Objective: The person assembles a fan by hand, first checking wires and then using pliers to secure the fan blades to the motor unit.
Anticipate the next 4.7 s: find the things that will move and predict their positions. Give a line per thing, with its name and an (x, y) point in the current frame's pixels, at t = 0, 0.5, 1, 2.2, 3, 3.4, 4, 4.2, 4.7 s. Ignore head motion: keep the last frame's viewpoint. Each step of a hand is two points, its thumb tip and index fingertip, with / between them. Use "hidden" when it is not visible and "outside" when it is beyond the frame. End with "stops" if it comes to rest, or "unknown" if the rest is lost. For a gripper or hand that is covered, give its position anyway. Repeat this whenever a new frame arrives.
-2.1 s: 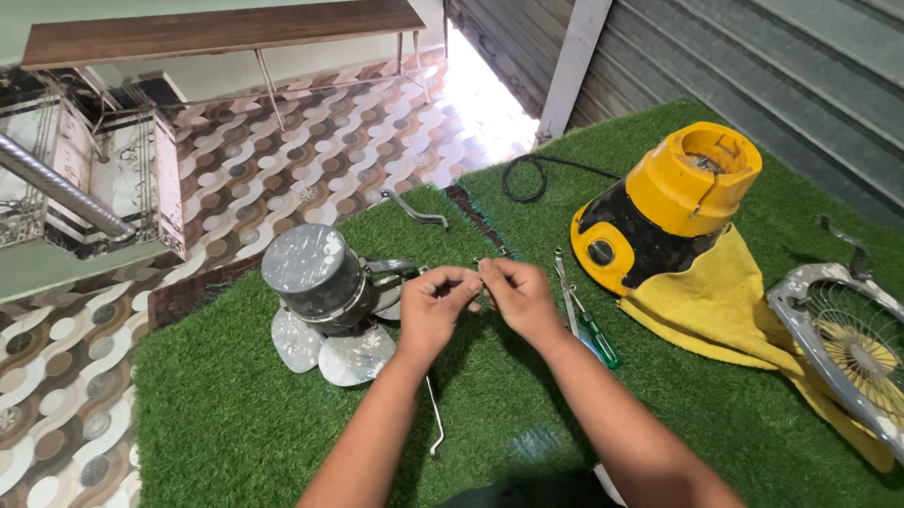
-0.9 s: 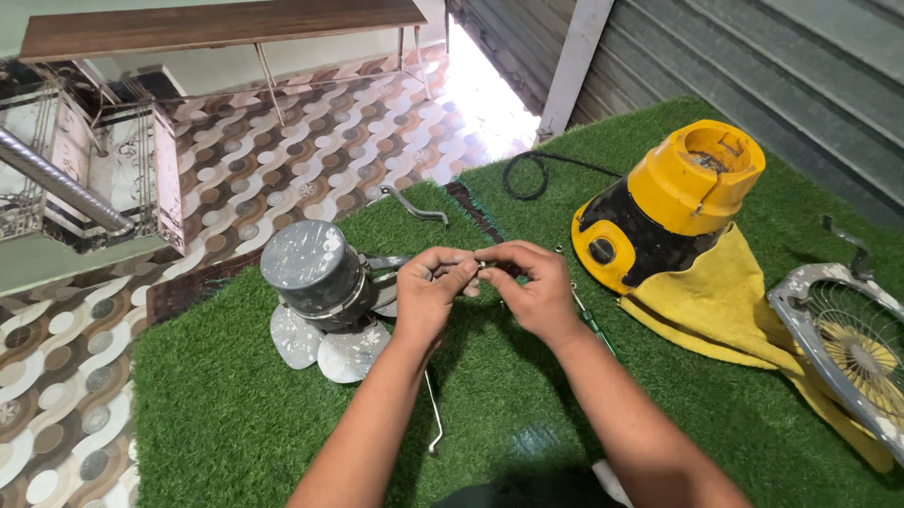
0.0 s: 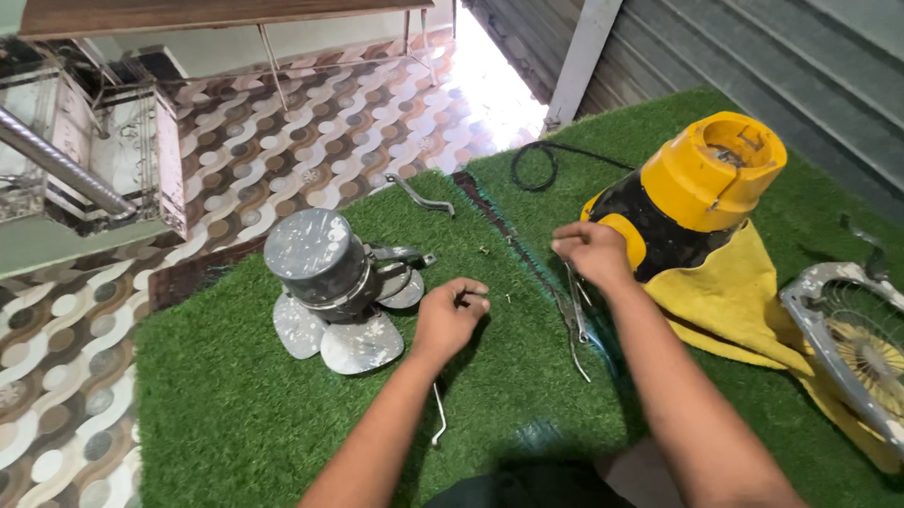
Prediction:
small metal bolt: (507, 296) hidden hidden (463, 282) (461, 275) (454, 271) (450, 269) (454, 272) (462, 269)
left hand: (484, 304)/(484, 293) (493, 315)/(512, 296) (491, 307)/(497, 302) (462, 285)/(463, 275) (459, 275)/(459, 260) (455, 271)/(455, 263) (454, 274)/(453, 264) (455, 276)/(455, 267) (463, 272)/(465, 264)
right hand: (556, 244)/(557, 236) (581, 287)/(576, 275) (554, 268)/(546, 265) (474, 287)/(472, 282) (471, 271)/(471, 269) (488, 280)/(483, 268) (495, 297)/(487, 286) (499, 300)/(496, 293) (480, 274)/(482, 266)

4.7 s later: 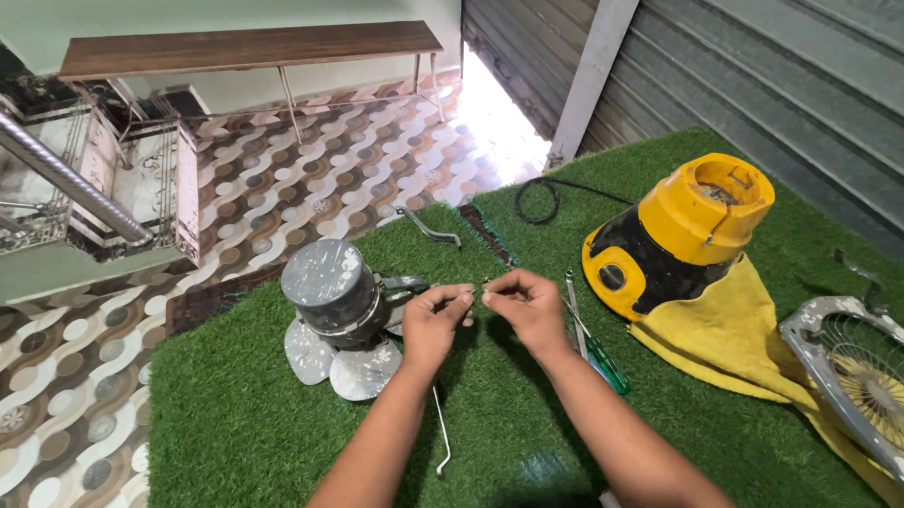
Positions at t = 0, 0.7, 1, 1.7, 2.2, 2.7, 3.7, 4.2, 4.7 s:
small metal bolt: (469, 294) (480, 281) (482, 283) (489, 288) (489, 285) (489, 285) (490, 291) (517, 293) hidden
left hand: (470, 297)/(472, 289) (478, 286)/(480, 279) (479, 286)/(482, 278) (486, 294)/(489, 285) (485, 289)/(487, 281) (485, 287)/(488, 278) (484, 292)/(486, 286) (470, 315)/(463, 284) (381, 270)/(334, 240)
right hand: (487, 299)/(489, 291) (489, 291)/(490, 280) (490, 292)/(491, 284) (496, 273)/(494, 301) (498, 293)/(498, 258) (500, 293)/(503, 253) (497, 296)/(494, 286) (523, 292)/(524, 302) (445, 291)/(439, 273)

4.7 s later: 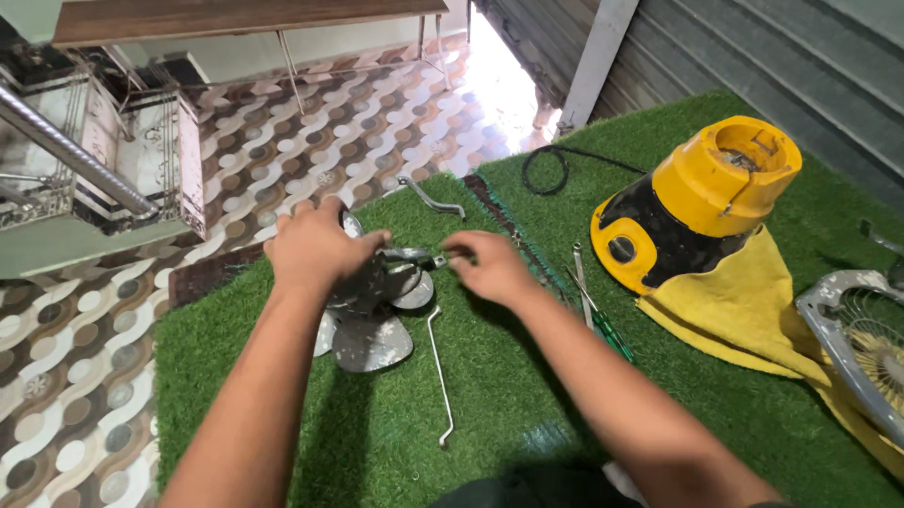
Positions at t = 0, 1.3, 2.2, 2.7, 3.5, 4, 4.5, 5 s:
grey fan motor with blades: (359, 286) (361, 287) (359, 286) (357, 243) (343, 322) (341, 315) (346, 241) (356, 254)
bent grey metal bracket: (415, 255) (534, 250) stops
left hand: (385, 242)/(337, 212) (383, 233)/(339, 204) (354, 281)/(352, 206) (325, 253)/(279, 227) (334, 379)/(295, 339) (352, 370)/(314, 304) (383, 291)/(323, 244) (390, 307)/(365, 281)
right hand: (452, 264)/(445, 246) (535, 276)/(524, 270) (498, 327)/(493, 321) (501, 324)/(498, 318) stops

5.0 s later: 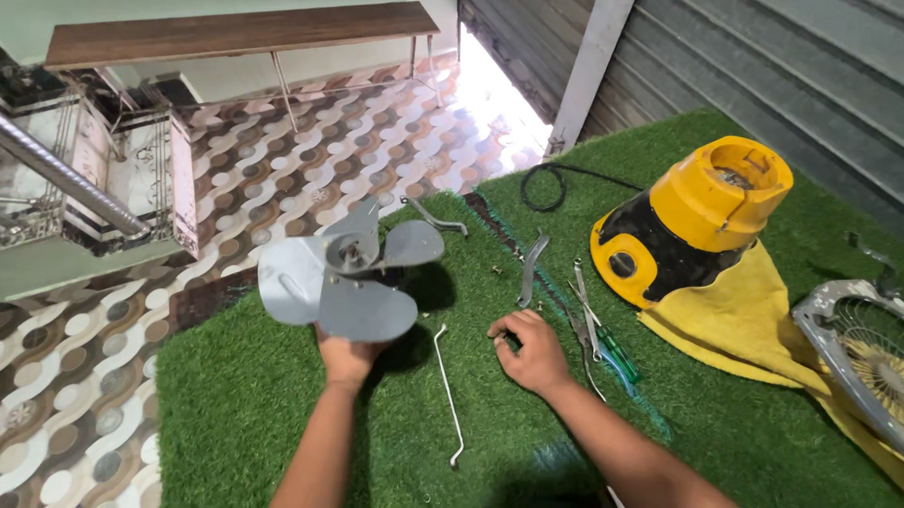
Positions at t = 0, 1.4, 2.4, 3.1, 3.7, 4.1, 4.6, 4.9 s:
grey fan motor with blades: (353, 275) (355, 286) (357, 286) (357, 286) (355, 287) (356, 285) (337, 291) (337, 291)
blue-handled pliers: (589, 343) (581, 336) (604, 335) (579, 328) (551, 329) (547, 281) (471, 291) (438, 297)
left hand: (389, 328)/(363, 301) (370, 313)/(316, 257) (377, 312)/(320, 264) (374, 311)/(322, 258) (373, 313)/(323, 259) (375, 314)/(325, 254) (438, 302)/(429, 249) (419, 319)/(412, 315)
right hand: (499, 342)/(499, 334) (573, 384)/(580, 342) (619, 336)/(622, 316) (592, 354)/(589, 332) (576, 339)/(565, 343) (567, 300)/(546, 287) (478, 324)/(484, 305) (439, 333)/(434, 260)

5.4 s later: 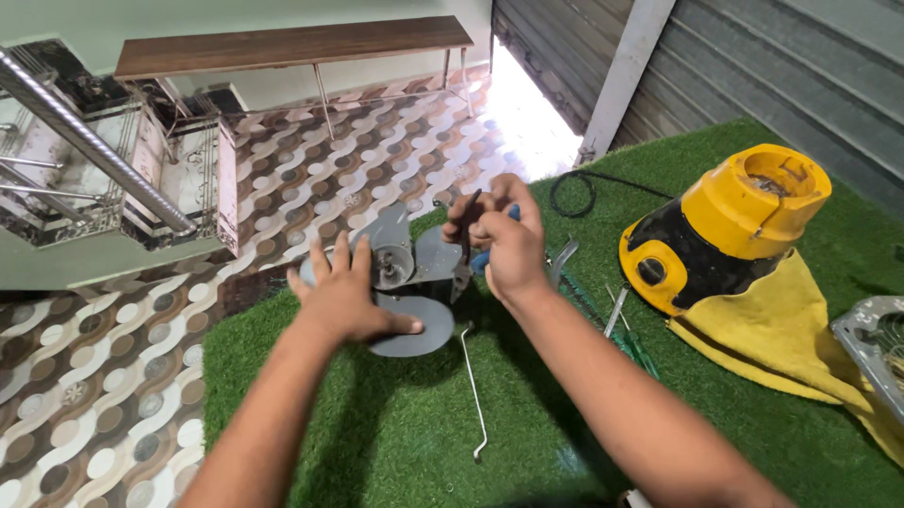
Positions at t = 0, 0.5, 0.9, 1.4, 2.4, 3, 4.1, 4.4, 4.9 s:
blue-handled pliers: (468, 254) (439, 239) (418, 234) (401, 234) (396, 238) (409, 230) (408, 227) (408, 232) (422, 244)
left hand: (418, 334)/(360, 237) (365, 293)/(335, 235) (371, 295)/(330, 256) (372, 296)/(331, 259) (365, 290)/(337, 241) (352, 282)/(358, 235) (349, 282)/(359, 233) (351, 281)/(359, 231) (351, 283)/(349, 238)
right hand: (480, 222)/(491, 198) (465, 206)/(444, 182) (443, 207)/(413, 169) (419, 216)/(386, 169) (403, 213)/(396, 188) (427, 200)/(426, 172) (430, 196)/(392, 144) (421, 196)/(385, 155) (430, 192)/(421, 170)

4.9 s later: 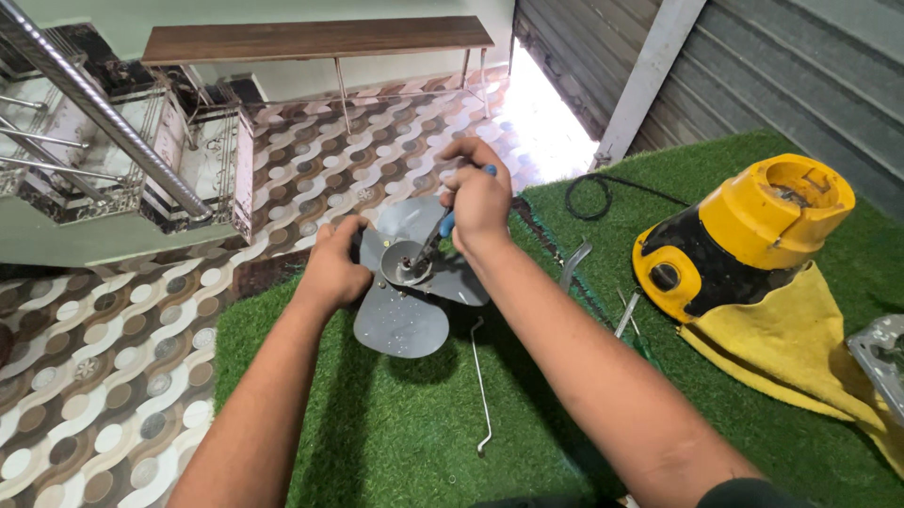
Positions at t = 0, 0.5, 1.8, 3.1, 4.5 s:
blue-handled pliers: (439, 233) (461, 215) (419, 217) (428, 220) (428, 228)
left hand: (365, 270)/(365, 224) (388, 296)/(346, 273) (413, 297)/(358, 295) stops
right hand: (451, 181)/(443, 158) (484, 170)/(489, 117) (430, 149)/(410, 124) (461, 139)/(458, 132) (448, 183)/(454, 154)

